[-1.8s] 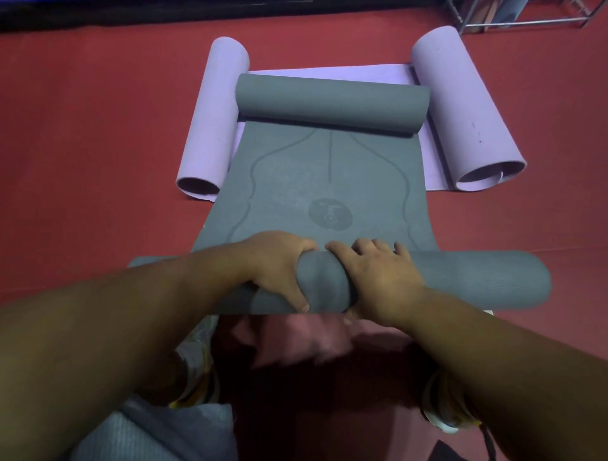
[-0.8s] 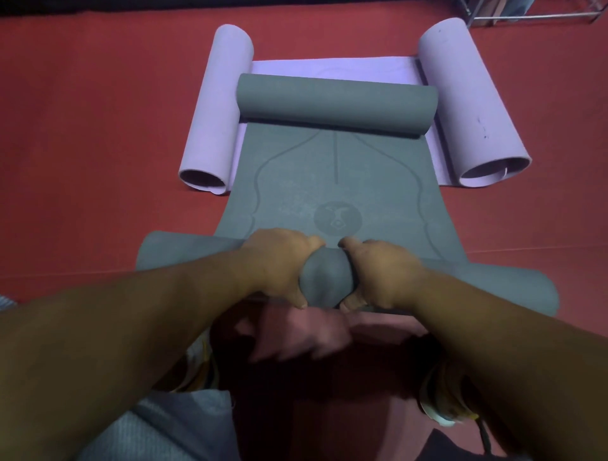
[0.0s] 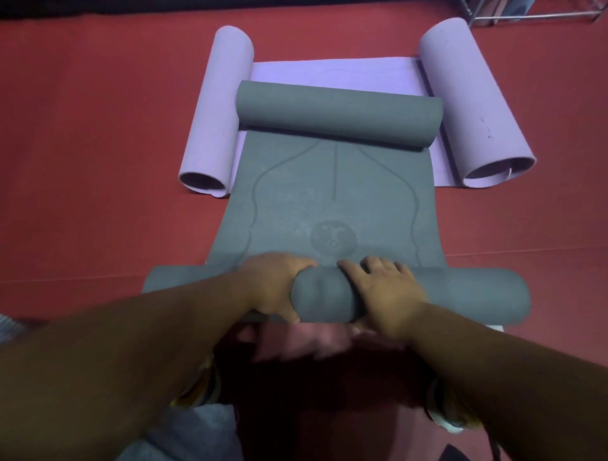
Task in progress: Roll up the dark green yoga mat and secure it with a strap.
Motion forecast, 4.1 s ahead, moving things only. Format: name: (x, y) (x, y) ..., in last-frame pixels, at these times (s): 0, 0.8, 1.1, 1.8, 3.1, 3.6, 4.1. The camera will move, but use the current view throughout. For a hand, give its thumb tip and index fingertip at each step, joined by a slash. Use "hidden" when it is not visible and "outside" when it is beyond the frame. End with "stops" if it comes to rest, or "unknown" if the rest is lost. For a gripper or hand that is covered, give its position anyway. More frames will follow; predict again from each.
dark green yoga mat: (333, 238) (331, 245) (331, 239) (349, 275) (350, 246) (351, 227) (351, 208)
left hand: (298, 325)/(314, 274) (299, 346)/(318, 286) (306, 327)/(323, 280) (336, 374)/(351, 326) (335, 351)/(326, 286) (325, 297)/(327, 255) (329, 293)/(314, 235)
right hand: (351, 325)/(341, 259) (339, 330)/(332, 291) (345, 327)/(327, 283) (376, 372)/(356, 316) (365, 300)/(365, 273) (388, 292)/(371, 261) (376, 277)/(360, 223)

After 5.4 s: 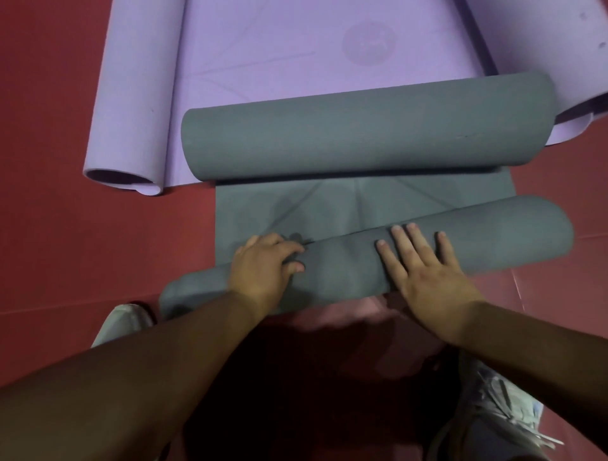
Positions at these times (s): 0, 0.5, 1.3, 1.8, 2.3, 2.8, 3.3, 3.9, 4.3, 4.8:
dark green yoga mat: (366, 214) (347, 207) (339, 269) (333, 259) (329, 246) (331, 217) (335, 250) (333, 222) (333, 246) (339, 224)
left hand: (302, 262)/(299, 248) (297, 294)/(295, 224) (257, 361)/(276, 278) (248, 320)/(278, 267) (278, 335)/(289, 287) (283, 298)/(262, 233) (281, 332)/(284, 255) (284, 291)/(262, 223) (269, 308)/(272, 235) (241, 243)/(261, 213)
right hand: (399, 285)/(389, 237) (383, 274)/(358, 207) (354, 338)/(336, 259) (338, 286)/(347, 246) (352, 207)/(370, 179) (348, 285)/(324, 212) (348, 304)/(331, 236) (358, 266)/(342, 192) (366, 308)/(345, 229) (370, 254)/(358, 201)

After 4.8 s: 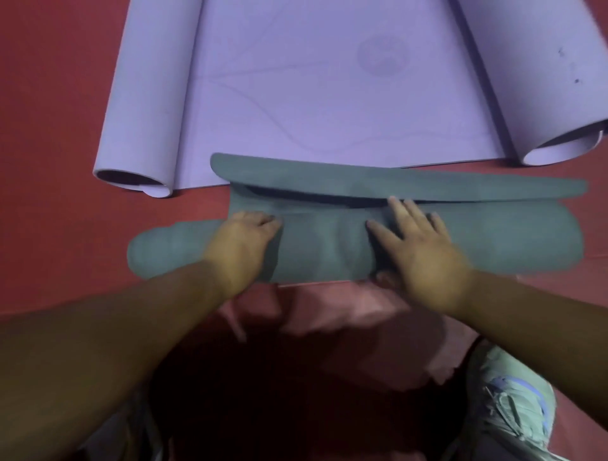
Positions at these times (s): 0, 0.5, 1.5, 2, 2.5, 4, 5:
dark green yoga mat: (351, 236) (351, 211) (342, 191) (344, 204) (331, 212) hidden hidden
left hand: (252, 251)/(272, 221) (301, 262)/(280, 194) (290, 204)/(300, 171) (293, 247)/(312, 163) (288, 249)/(315, 172) unknown
right hand: (383, 267)/(372, 213) (392, 219)/(371, 181) (372, 220)/(366, 142) (367, 246)/(365, 170) (351, 260)/(335, 174) unknown

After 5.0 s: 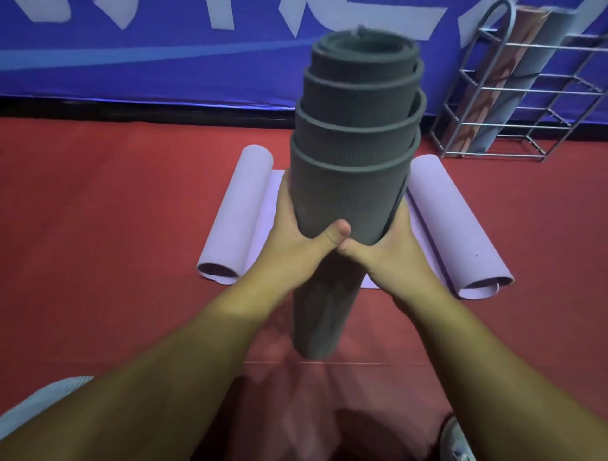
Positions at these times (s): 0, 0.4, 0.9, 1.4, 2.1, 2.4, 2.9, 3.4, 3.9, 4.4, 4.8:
dark green yoga mat: (347, 195) (342, 204) (347, 208) (362, 240) (374, 243) (382, 236) (356, 234) (349, 242) (350, 236) (358, 313) (420, 381)
left hand: (353, 217)/(307, 167) (353, 194)/(296, 144) (360, 202)/(304, 147) (377, 194)/(340, 128) (377, 155)/(373, 154) (373, 154)/(371, 126) (326, 140)/(318, 114) (326, 160)/(298, 121) (359, 247)/(313, 187) (386, 264)/(347, 215) (463, 328)/(440, 293)
right hand: (327, 239)/(371, 183) (331, 234)/(386, 157) (341, 231)/(394, 152) (426, 132)/(402, 145) (423, 144)/(415, 135) (427, 139)/(414, 129) (418, 136)/(398, 137) (404, 157)/(404, 135) (348, 244)/(393, 184) (401, 229)/(407, 211) (497, 317)/(459, 311)

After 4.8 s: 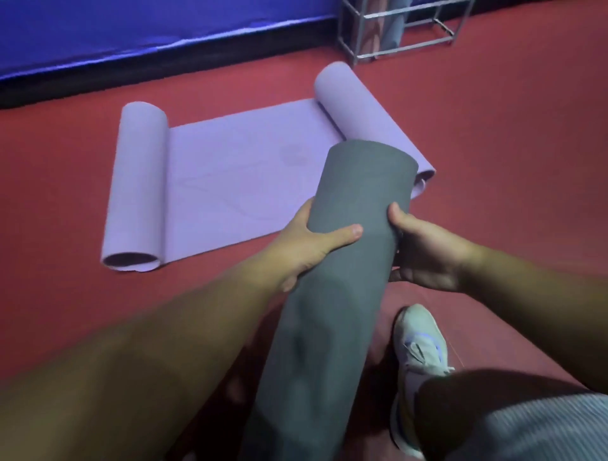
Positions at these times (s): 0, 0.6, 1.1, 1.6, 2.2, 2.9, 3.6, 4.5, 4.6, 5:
dark green yoga mat: (333, 299) (434, 331) (438, 313) (438, 309) (448, 334) (426, 304) (160, 217) (93, 236) (91, 237) (52, 240)
black elastic strap: hidden outside outside outside (582, 362) (589, 287) hidden hidden hidden outside
left hand: (360, 232)/(337, 203) (501, 315)/(477, 276) (533, 396)/(535, 327) (530, 392)/(531, 323) (515, 342)/(490, 278) (494, 302)/(471, 232) outside outside outside (90, 109)/(98, 62)
right hand: (388, 208)/(361, 216) (507, 315)/(478, 310) (530, 429)/(534, 433) outside (564, 353)/(562, 353) (531, 259)/(533, 258) (100, 133)/outside (78, 192)/(153, 122) (85, 199)/(153, 128) (54, 257)/(117, 168)

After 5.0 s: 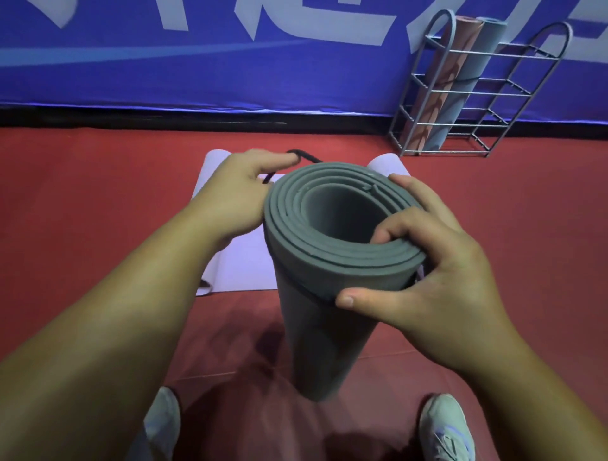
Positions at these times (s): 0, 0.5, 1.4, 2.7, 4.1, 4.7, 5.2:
dark green yoga mat: (331, 290) (364, 278) (340, 264) (338, 215) outside outside outside
black elastic strap: (309, 293) (352, 302) (339, 330) (346, 267) outside outside outside
left hand: (288, 189)/(307, 165) (302, 277)/(324, 281) (281, 286)/(303, 285) (334, 280)/(319, 238) outside outside outside
right hand: (342, 303)/(374, 257) (401, 248)/(420, 192) (387, 317)/(393, 312) (363, 244)/(361, 242) outside outside outside

